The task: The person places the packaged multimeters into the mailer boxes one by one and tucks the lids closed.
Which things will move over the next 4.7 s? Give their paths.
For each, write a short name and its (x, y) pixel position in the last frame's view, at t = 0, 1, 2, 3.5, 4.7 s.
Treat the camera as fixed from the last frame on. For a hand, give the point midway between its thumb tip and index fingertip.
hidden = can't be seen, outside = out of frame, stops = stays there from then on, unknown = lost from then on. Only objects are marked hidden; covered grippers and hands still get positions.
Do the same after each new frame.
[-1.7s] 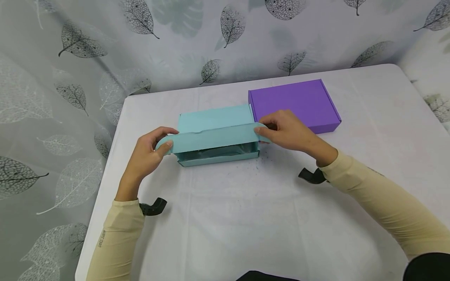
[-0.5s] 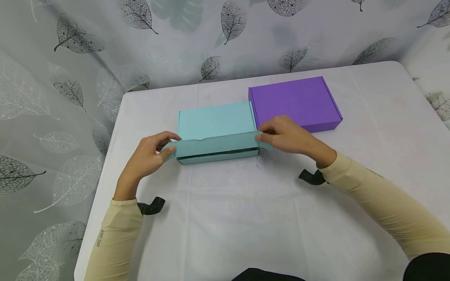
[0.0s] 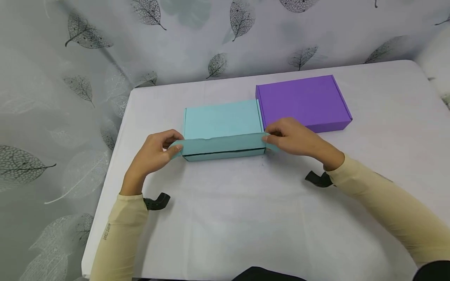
left hand: (182, 146) (182, 151) (187, 157) (189, 163) (188, 158)
right hand: (272, 141) (274, 143) (266, 155) stops

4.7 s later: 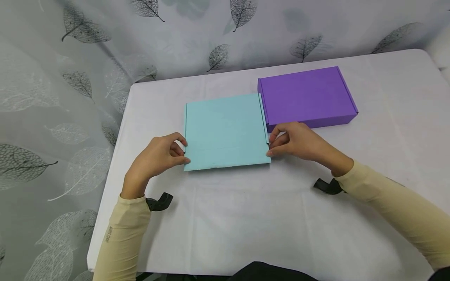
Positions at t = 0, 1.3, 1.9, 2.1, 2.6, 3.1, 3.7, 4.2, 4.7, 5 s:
right hand: (271, 149) (272, 149) (273, 149) (274, 149) (272, 148) (271, 142) (265, 142) stops

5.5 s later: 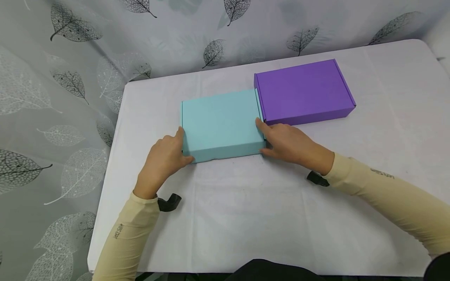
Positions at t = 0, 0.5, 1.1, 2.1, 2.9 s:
right hand: (261, 138) (261, 137) (260, 136) (261, 132) (263, 127)

